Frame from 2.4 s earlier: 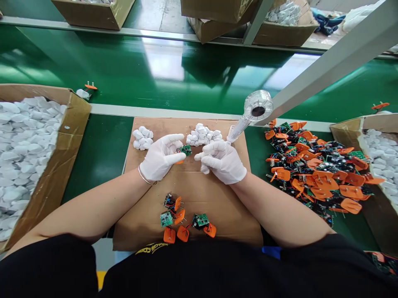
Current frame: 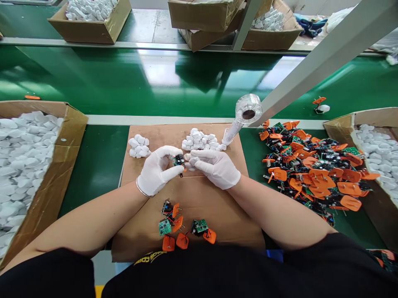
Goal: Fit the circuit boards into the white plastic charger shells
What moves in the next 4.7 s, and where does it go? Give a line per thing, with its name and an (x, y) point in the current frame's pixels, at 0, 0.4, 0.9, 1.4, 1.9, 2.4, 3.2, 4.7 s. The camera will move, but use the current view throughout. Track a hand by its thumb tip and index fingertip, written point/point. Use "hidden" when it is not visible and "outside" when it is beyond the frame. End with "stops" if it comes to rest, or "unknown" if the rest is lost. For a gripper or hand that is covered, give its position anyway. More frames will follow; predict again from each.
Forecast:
green circuit board with orange plug: (178, 161) (181, 164) (183, 167) (183, 167) (185, 166) (187, 172) (188, 176) (184, 180)
white plastic shell: (191, 166) (192, 166) (203, 179) hidden hidden hidden (196, 176) (189, 174)
left hand: (185, 167)/(180, 156) (186, 171)/(182, 158) (187, 175)/(185, 161) (186, 176)/(186, 160) (186, 173)/(186, 160) (191, 179)/(193, 164) (194, 184)/(198, 168) (195, 186)/(196, 170)
right hand: (195, 163)/(191, 153) (196, 166)/(190, 157) (194, 175)/(192, 159) (194, 166)/(193, 158) (195, 166)/(192, 157) (194, 175)/(196, 167) (193, 186)/(190, 164) (189, 179)/(180, 169)

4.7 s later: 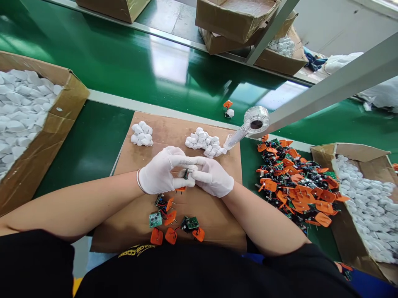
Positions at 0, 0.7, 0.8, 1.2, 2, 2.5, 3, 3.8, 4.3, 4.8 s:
green circuit board with orange plug: (187, 175) (187, 177) (187, 175) (184, 182) (192, 180) (197, 182) (197, 176) (199, 172) (193, 176) (197, 183)
white plastic shell: (192, 170) (194, 174) (193, 174) (189, 183) (191, 183) (190, 184) (190, 176) (192, 171) (188, 176) (188, 186)
left hand: (196, 182)/(200, 166) (195, 184)/(199, 169) (194, 185)/(200, 165) (193, 182)/(194, 178) (198, 185)/(192, 174) (199, 200)/(210, 173) (200, 186)/(217, 164) (193, 181)/(202, 154) (198, 189)/(198, 170) (195, 186)/(187, 185)
right hand: (193, 174)/(183, 163) (195, 178)/(184, 164) (192, 180)/(186, 170) (185, 188)/(189, 185) (190, 190)/(189, 180) (202, 186)/(197, 175) (197, 178)/(203, 173) (201, 171)/(204, 170) (192, 179)/(188, 175) (182, 201)/(191, 189)

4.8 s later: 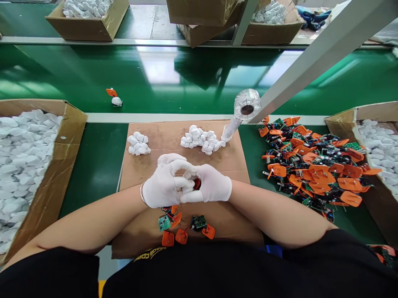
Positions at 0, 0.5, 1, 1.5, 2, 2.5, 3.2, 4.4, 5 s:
green circuit board with orange plug: (195, 183) (189, 172) (188, 174) (194, 176) (198, 176) (200, 180) (201, 182) (191, 174) (182, 161)
white plastic shell: (187, 187) (182, 173) (186, 176) (189, 180) (193, 180) (192, 188) (189, 190) (189, 172) (168, 161)
left hand: (194, 186)/(186, 186) (191, 179)/(187, 166) (195, 184)/(197, 167) (194, 181)/(191, 171) (196, 179)/(192, 175) (194, 189)/(193, 182) (197, 197)/(194, 187) (192, 177)/(193, 162) (176, 146)/(174, 139)
right hand: (183, 203)/(190, 190) (190, 171)/(184, 171) (190, 179)/(184, 173) (187, 187)/(186, 176) (184, 194)/(191, 182) (183, 203)/(194, 187) (187, 201)/(190, 194) (191, 174)/(182, 171) (199, 155)/(195, 141)

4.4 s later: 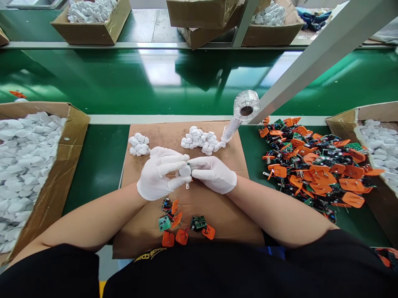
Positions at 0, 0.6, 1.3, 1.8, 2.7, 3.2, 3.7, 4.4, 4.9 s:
green circuit board with orange plug: (187, 173) (180, 161) (156, 104) stops
white plastic shell: (185, 171) (166, 161) hidden hidden hidden hidden hidden hidden hidden
left hand: (192, 177)/(193, 162) (176, 147)/(174, 140) (196, 138)/(195, 132) unknown
right hand: (191, 174)/(182, 171) (199, 155)/(195, 142) (196, 160)/(193, 140) (194, 163)/(191, 145) (190, 170)/(186, 168) (191, 168)/(184, 167) (189, 166)/(186, 163) (190, 164)/(191, 158) (186, 170)/(187, 162)

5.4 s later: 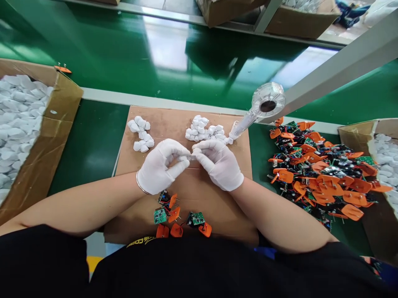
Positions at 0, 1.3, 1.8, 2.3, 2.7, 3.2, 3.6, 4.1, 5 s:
green circuit board with orange plug: (198, 219) (192, 173) (188, 165) (186, 165) (188, 162) (185, 156) (181, 154) (182, 155) (187, 161)
white plastic shell: hidden (202, 157) (208, 158) (200, 161) (201, 156) (201, 157) (201, 157) (202, 157) (204, 168)
left hand: (186, 162)/(188, 156) (198, 176)/(202, 173) (194, 172)/(195, 157) (193, 172)/(194, 161) (192, 171)/(194, 153) (189, 161)/(190, 147) (188, 162)/(188, 144) (189, 163)/(188, 143) (192, 167)/(191, 150)
right hand: (196, 156)/(200, 148) (205, 155)/(204, 145) (209, 145)/(206, 142) (201, 153)/(198, 145) (203, 155)/(197, 144) (212, 169)/(208, 154) (197, 180)/(191, 170) (204, 162)/(203, 147) (200, 163)/(202, 155)

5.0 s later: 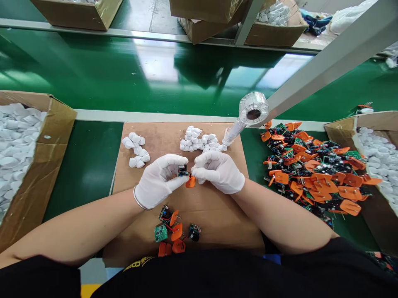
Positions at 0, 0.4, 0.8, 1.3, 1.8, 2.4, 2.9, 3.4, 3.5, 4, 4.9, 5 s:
green circuit board with orange plug: (183, 172) (184, 173) (185, 172) (186, 180) (186, 190) (184, 185) (187, 184) (187, 181) (187, 180) (188, 181) (187, 189) (186, 195)
white plastic shell: (200, 179) (198, 179) (196, 178) (193, 178) (195, 188) (191, 186) (192, 183) (192, 181) (192, 181) (191, 183) (192, 190) (192, 189)
left hand: (188, 178)/(186, 161) (187, 180)/(187, 165) (189, 178)/(187, 163) (192, 183)/(193, 173) unknown
right hand: (195, 174)/(198, 165) (196, 183)/(193, 167) (193, 180)/(192, 163) (192, 181)/(190, 160) (192, 196)/(183, 171) (189, 198)/(184, 173) (189, 189)/(182, 176) (189, 185)/(186, 175) (189, 186)/(187, 174) (192, 184)/(189, 174) (189, 191)/(183, 176) (189, 198)/(181, 179)

